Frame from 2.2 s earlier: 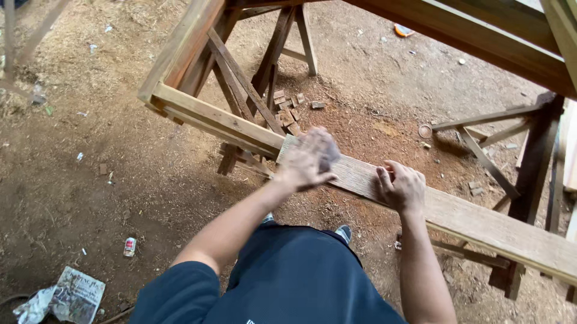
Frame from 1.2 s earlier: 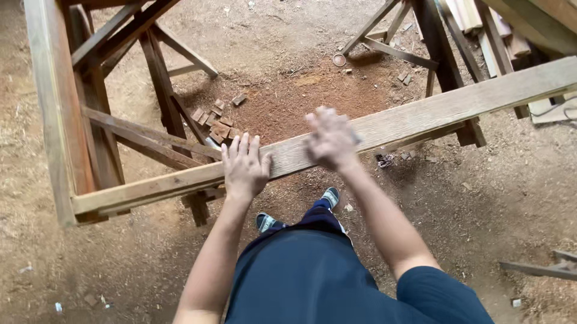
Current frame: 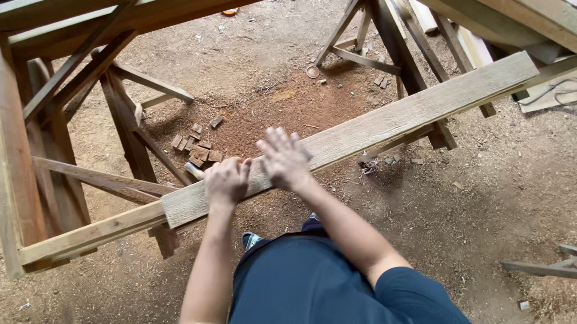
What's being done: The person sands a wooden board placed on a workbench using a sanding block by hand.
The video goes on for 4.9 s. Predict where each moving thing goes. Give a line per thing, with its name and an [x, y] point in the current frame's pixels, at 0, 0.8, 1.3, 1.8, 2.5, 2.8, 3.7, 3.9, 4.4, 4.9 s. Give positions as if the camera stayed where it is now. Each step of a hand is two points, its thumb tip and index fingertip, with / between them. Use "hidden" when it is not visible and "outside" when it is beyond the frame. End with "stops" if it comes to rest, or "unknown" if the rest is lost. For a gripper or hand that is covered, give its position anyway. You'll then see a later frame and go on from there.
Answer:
dark grey sanding block: [290, 157] [361, 124] [336, 143] [353, 135] [389, 122] [459, 99] [426, 112] [437, 109] [445, 109] [500, 76]
left hand: [250, 160]/[240, 167] [295, 147]/[276, 142] [306, 135]/[295, 128] [314, 144]/[303, 136] [359, 122]/[342, 118] [358, 125]/[346, 119] [387, 113]/[375, 105] [399, 120]/[381, 105] [426, 103]/[412, 91] [451, 99]/[426, 93]
right hand: [258, 155]/[258, 136] [344, 113]/[347, 115] [311, 140]/[306, 121] [331, 137]/[329, 122] [379, 117]/[373, 105] [443, 85]/[445, 71] [409, 108]/[410, 93] [423, 108]/[421, 92] [431, 109]/[430, 86] [482, 69]/[486, 47]

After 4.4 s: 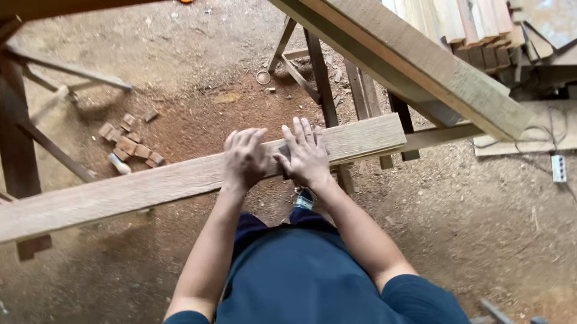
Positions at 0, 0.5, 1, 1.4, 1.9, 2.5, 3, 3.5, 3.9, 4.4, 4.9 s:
dark grey sanding block: [298, 155] [369, 126] [394, 132] [394, 133] [383, 134] [373, 138] [294, 150] [301, 148] [265, 152] [188, 168] [190, 165]
left hand: [269, 146]/[260, 129] [306, 144]/[287, 131] [304, 137]/[286, 132] [328, 146]/[313, 128] [315, 135]/[312, 123] [231, 103]/[227, 96] [257, 148]/[254, 147] [204, 135]/[203, 133] [186, 171]/[172, 158] [160, 154]/[167, 147] [162, 157]/[164, 150]
right hand: [278, 153]/[286, 125] [349, 115]/[361, 89] [374, 117]/[388, 95] [373, 123]/[383, 102] [362, 123]/[376, 103] [356, 135]/[366, 108] [272, 156]/[275, 128] [282, 139]/[292, 122] [250, 150]/[260, 129] [171, 164]/[176, 135] [174, 153]/[177, 130]

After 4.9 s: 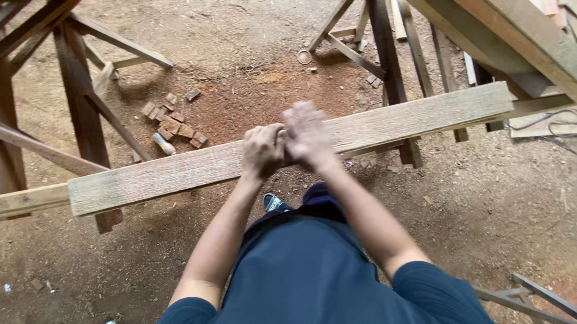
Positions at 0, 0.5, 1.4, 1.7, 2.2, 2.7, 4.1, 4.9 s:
dark grey sanding block: [305, 142] [406, 121] [367, 132] [429, 119] [300, 148] [346, 128] [203, 157] [218, 155]
left hand: [284, 133]/[281, 126] [302, 145]/[286, 124] [286, 129]/[276, 130] [287, 129]/[280, 133] [267, 121]/[264, 112] [185, 152]/[178, 144] [100, 146]/[69, 137] [120, 150]/[117, 145]
right hand: [290, 130]/[292, 107] [389, 103]/[407, 82] [342, 135]/[356, 100] [409, 113]/[423, 101] [275, 150]/[274, 120] [322, 116]/[349, 95] [176, 157]/[184, 125] [195, 150]/[205, 122]

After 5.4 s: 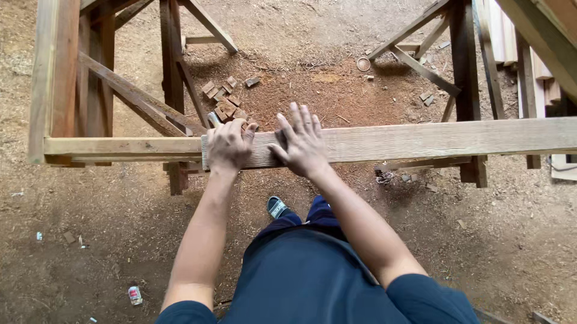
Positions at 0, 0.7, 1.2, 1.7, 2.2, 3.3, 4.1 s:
dark grey sanding block: [295, 144] [292, 145] [276, 143] [311, 145] [294, 146] [246, 155] [261, 163]
left hand: [254, 121]/[247, 123] [258, 123]/[245, 129] [318, 148]/[301, 114] [347, 138]/[315, 112] [322, 139]/[290, 119] [295, 139]/[253, 118] [303, 153]/[266, 129]
right hand: [271, 145]/[281, 114] [268, 137]/[281, 113] [320, 130]/[327, 116] [339, 122]/[333, 111] [341, 128]/[339, 120] [351, 126]/[351, 115] [321, 144]/[320, 113]

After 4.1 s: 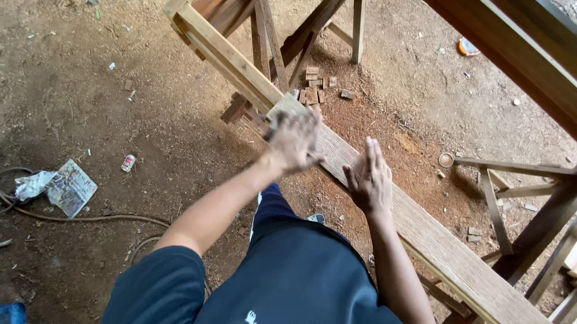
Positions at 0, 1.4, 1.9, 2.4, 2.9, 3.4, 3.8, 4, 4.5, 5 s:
dark grey sanding block: [288, 135] [324, 144] [351, 155] [336, 161] [313, 127] [326, 150] [380, 193] [351, 173] [364, 192] [381, 207]
left hand: [326, 159]/[318, 115] [357, 148]/[352, 117] [312, 115]/[318, 90] [286, 104]/[304, 86] [291, 92]/[297, 85] [320, 140]/[341, 110] [303, 164]/[343, 118] [310, 170]/[350, 127] [364, 167]/[376, 141] [376, 180]/[385, 152]
right hand: [346, 167]/[370, 143] [364, 155]/[373, 143] [344, 139]/[366, 125] [335, 137]/[363, 134] [302, 107]/[334, 99] [315, 127]/[345, 116] [376, 164]/[400, 170] [344, 150]/[373, 141] [362, 171]/[392, 160] [374, 198]/[399, 187]

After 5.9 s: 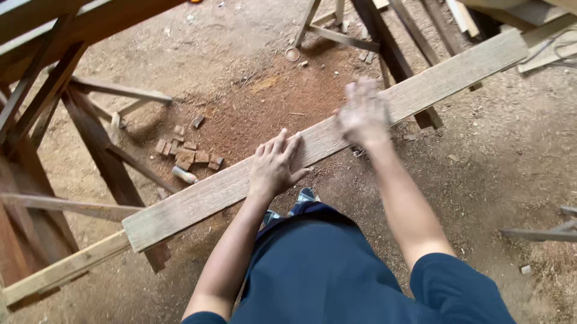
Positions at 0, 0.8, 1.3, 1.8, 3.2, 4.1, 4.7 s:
dark grey sanding block: [362, 119] [376, 123] [388, 113] [398, 111] [396, 103] [451, 74] [442, 76]
left hand: [310, 172]/[296, 132] [342, 166]/[314, 117] [347, 159]/[320, 112] [348, 158]/[322, 112] [377, 145]/[348, 104] [413, 139]/[382, 85] [430, 125]/[405, 80]
right hand: [346, 104]/[352, 73] [346, 122]/[348, 90] [363, 118]/[362, 94] [368, 127]/[360, 96] [362, 104]/[362, 77] [417, 69]/[418, 46] [416, 72]/[410, 51]

